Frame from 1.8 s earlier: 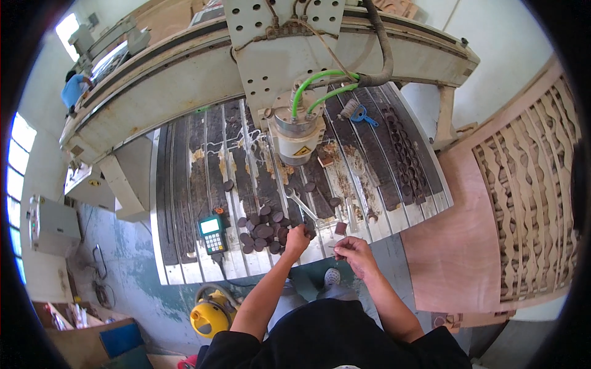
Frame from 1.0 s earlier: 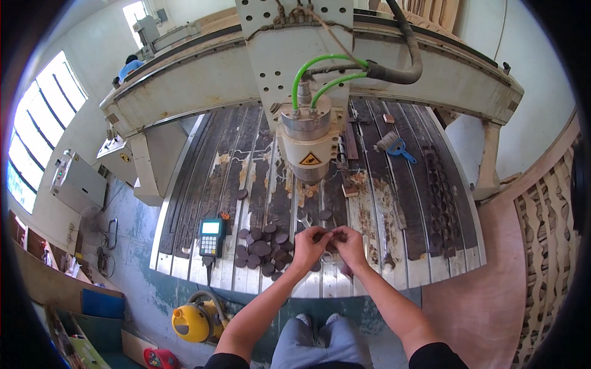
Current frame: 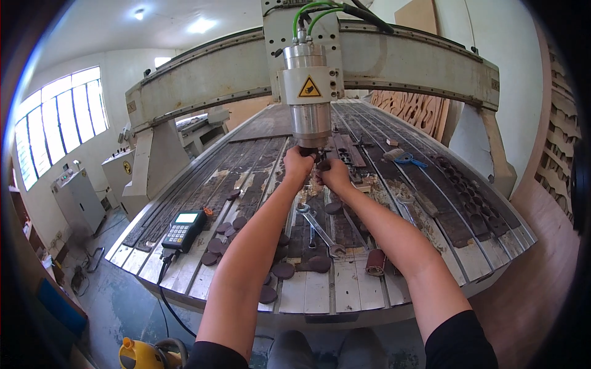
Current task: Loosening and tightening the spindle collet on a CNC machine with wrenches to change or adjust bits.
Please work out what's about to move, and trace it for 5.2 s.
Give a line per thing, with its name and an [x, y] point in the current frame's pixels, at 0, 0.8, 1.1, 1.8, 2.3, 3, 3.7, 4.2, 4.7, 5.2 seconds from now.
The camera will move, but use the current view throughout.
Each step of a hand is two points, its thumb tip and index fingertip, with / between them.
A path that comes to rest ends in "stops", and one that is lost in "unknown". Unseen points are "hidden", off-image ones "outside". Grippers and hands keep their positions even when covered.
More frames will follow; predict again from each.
right hand: [319, 172]/[317, 170] [318, 161]/[318, 161] [316, 165]/[317, 164] [319, 167]/[324, 155] [317, 166]/[320, 157] [319, 165]/[317, 158] [318, 166]/[319, 157] [318, 165]/[318, 158] stops

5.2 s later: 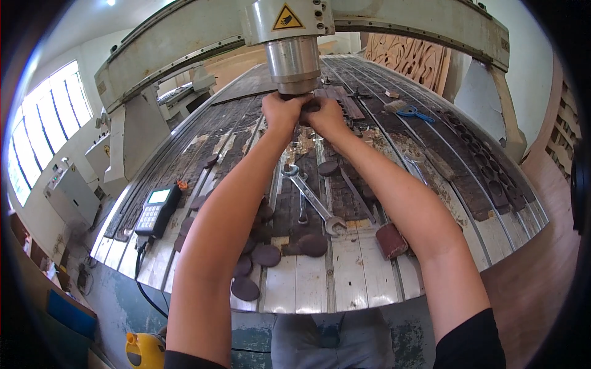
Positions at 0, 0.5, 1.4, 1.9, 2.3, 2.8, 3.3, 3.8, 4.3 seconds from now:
stack of dark wooden discs: [308, 112] [313, 117] [313, 123] [314, 121] [311, 125] [311, 119] [305, 110] hidden hidden
dark oval wooden disc: hidden hidden [254, 199] [254, 199] [254, 199] [241, 188] [288, 120] [291, 117] [288, 126]
left hand: [306, 98]/[295, 96] [304, 107]/[299, 100] [306, 109]/[298, 104] [307, 112]/[305, 107] [293, 128]/[288, 128] [253, 213]/[248, 202] [286, 120]/[286, 124] [285, 117]/[288, 118] [285, 113]/[289, 115]
right hand: [296, 115]/[299, 109] [295, 122]/[299, 115] [301, 123]/[304, 115] [298, 125]/[303, 118] [305, 130]/[306, 121] [306, 124]/[306, 117] [320, 119]/[306, 108] [323, 119]/[306, 103] [326, 117]/[311, 99]

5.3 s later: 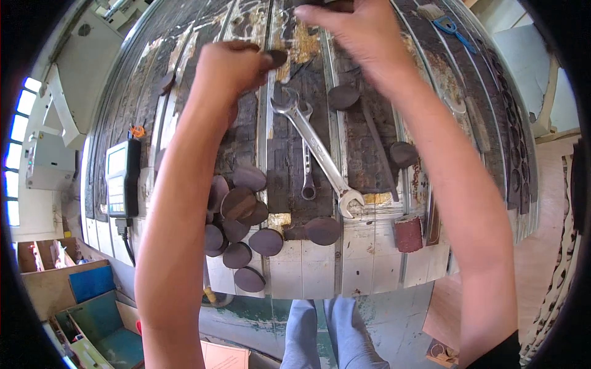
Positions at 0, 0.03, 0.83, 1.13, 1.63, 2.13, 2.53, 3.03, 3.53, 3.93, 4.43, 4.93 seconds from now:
large shiny open-end wrench: [318, 151] [318, 151] [318, 151] [318, 151] [318, 151] [318, 151] [310, 135] [309, 139] [319, 148] [308, 149] [356, 50] [364, 54]
stack of dark wooden discs: [328, 5] outside [331, 16] [335, 25] [344, 34] hidden hidden hidden hidden hidden hidden hidden
dark oval wooden disc: [274, 59] [275, 67] [281, 87] [281, 87] [281, 87] [281, 87] hidden hidden hidden hidden hidden hidden
left hand: [273, 40]/[262, 41] [271, 42]/[254, 39] outside [324, 5]/[312, 7] [323, 12]/[308, 15] [321, 19]/[309, 19] [314, 27]/[297, 16] [300, 34]/[290, 19] [282, 52]/[276, 39] [301, 46]/[292, 33] [307, 57]/[308, 36] [301, 59]/[292, 39]
right hand: [303, 12]/[313, 1] [301, 11]/outside [313, 15]/[318, 6] [319, 26]/[322, 12] [340, 55]/[341, 23] [340, 225]/[353, 208] [318, 183]/[334, 170] [307, 186]/[319, 174] [400, 190]/[406, 181] [324, 173]/[331, 170] [363, 90]/[360, 116] [362, 82]/[362, 110]

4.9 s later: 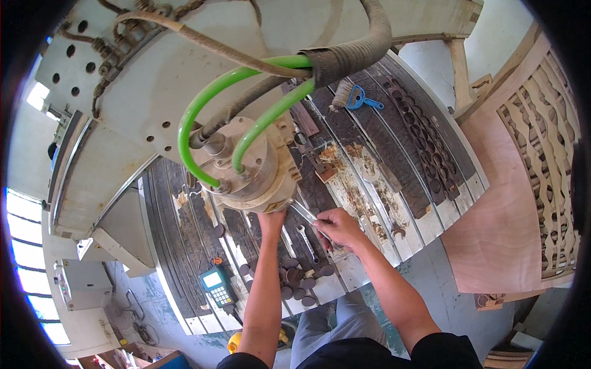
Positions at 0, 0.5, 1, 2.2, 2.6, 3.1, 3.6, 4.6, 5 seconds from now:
large shiny open-end wrench: [311, 219] [302, 226] [282, 241] [275, 244] [282, 243] [271, 245] [266, 246] stops
large tarnished open-end wrench: [383, 204] [383, 204] [382, 202] [335, 206] [333, 215] [333, 208] [332, 194] [329, 184] [329, 184]
left hand: [285, 202]/[275, 189] [277, 209]/[269, 196] [286, 209]/[275, 198] [284, 214]/[271, 197] [286, 213]/[273, 199] [278, 217]/[271, 204] [274, 225]/[266, 209] [272, 232]/[264, 218] [273, 231]/[266, 213]
right hand: [315, 223]/[319, 234] [301, 227]/[302, 234] [379, 227]/[387, 214] [336, 217]/[342, 211] [332, 228]/[339, 224] [331, 218]/[337, 212] [335, 206]/[340, 197] [332, 196]/[327, 178] [333, 194]/[327, 174]

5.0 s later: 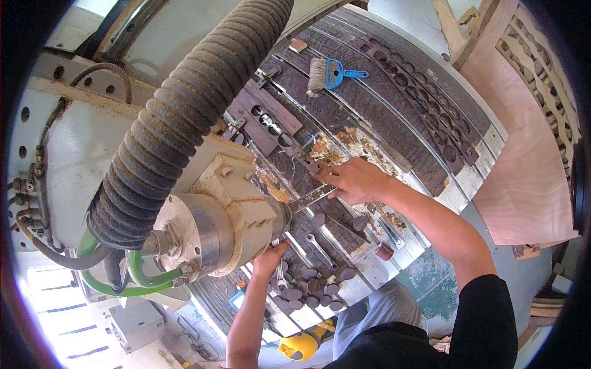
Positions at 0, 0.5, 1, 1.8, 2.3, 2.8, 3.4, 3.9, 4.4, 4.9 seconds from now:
large tarnished open-end wrench: [323, 191] [324, 192] [324, 192] [326, 196] [330, 209] [329, 218] [334, 224] [396, 190] [392, 193] [392, 193]
left hand: [285, 244]/[274, 227] [285, 238]/[283, 238] [275, 243]/[283, 247] [288, 241]/[283, 239] [279, 232]/[278, 240] [279, 234]/[276, 242] [278, 232]/[276, 238] [279, 234]/[276, 241] [276, 238]/[273, 247] [272, 236]/[271, 244]
right hand: [333, 196]/[322, 176] [332, 199]/[331, 181] [331, 199]/[331, 181] [335, 203]/[336, 189] [335, 216]/[343, 206] [336, 226]/[343, 218] [340, 230]/[347, 222] [407, 199]/[412, 190] [371, 133]/[376, 124] [349, 95]/[351, 91]

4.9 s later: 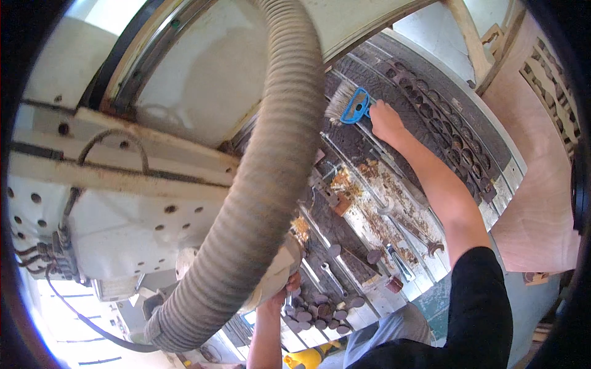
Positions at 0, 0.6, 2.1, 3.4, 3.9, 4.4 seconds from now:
large shiny open-end wrench: [288, 297] [298, 289] [287, 256] [298, 283] stops
large tarnished open-end wrench: [410, 231] [410, 231] [350, 265] [386, 253] [404, 230] [404, 230]
blue-handled brush: [355, 105] [313, 256] stops
left hand: [289, 263]/[288, 270] [301, 257]/[299, 261] [280, 251]/[274, 239] [297, 271]/[302, 279] stops
right hand: [375, 124]/[376, 119] [354, 251]/[359, 241] [346, 258]/[351, 266] [382, 262]/[381, 246] [359, 237]/[358, 219] [300, 247]/[293, 235]

